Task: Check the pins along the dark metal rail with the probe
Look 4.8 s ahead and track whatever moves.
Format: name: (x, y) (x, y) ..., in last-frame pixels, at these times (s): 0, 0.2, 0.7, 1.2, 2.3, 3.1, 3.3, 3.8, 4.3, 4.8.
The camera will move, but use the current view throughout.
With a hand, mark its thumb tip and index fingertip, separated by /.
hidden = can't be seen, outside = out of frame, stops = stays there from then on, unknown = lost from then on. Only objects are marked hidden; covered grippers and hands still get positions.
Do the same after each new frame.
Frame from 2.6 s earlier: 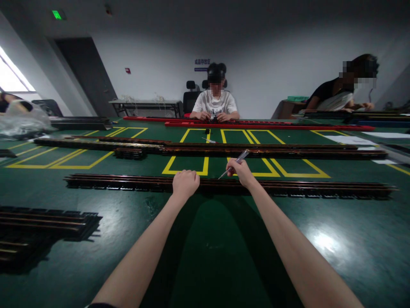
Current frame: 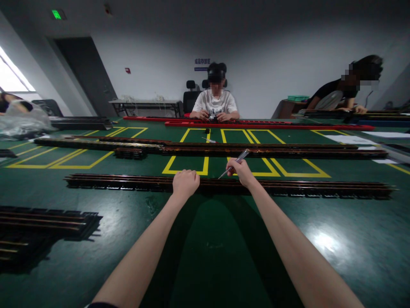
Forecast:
long dark metal rail: (223, 186) (223, 186) (223, 185) (222, 185) (208, 184) stops
left hand: (197, 173)/(196, 183) (197, 173)/(196, 182) (198, 173)/(197, 182) (211, 174)/(208, 183) (197, 173)/(196, 181) stops

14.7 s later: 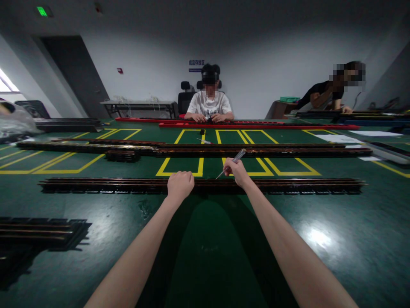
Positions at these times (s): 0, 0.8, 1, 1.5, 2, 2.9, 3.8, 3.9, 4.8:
slim metal probe with gray handle: (232, 163) (232, 163) (232, 163) (232, 163) (232, 163) (218, 167) (229, 165) stops
long dark metal rail: (205, 186) (205, 186) (205, 186) (205, 186) (205, 186) (191, 185) stops
left hand: (193, 174)/(192, 183) (193, 173)/(192, 183) (192, 174)/(192, 183) (193, 174)/(192, 183) (192, 174)/(192, 183) (176, 174)/(177, 181) (200, 174)/(198, 181) stops
right hand: (224, 164)/(227, 170) (224, 164)/(227, 170) (224, 164)/(227, 170) (224, 164)/(226, 169) (224, 164)/(226, 170) (209, 168)/(211, 172) (223, 165)/(222, 170) stops

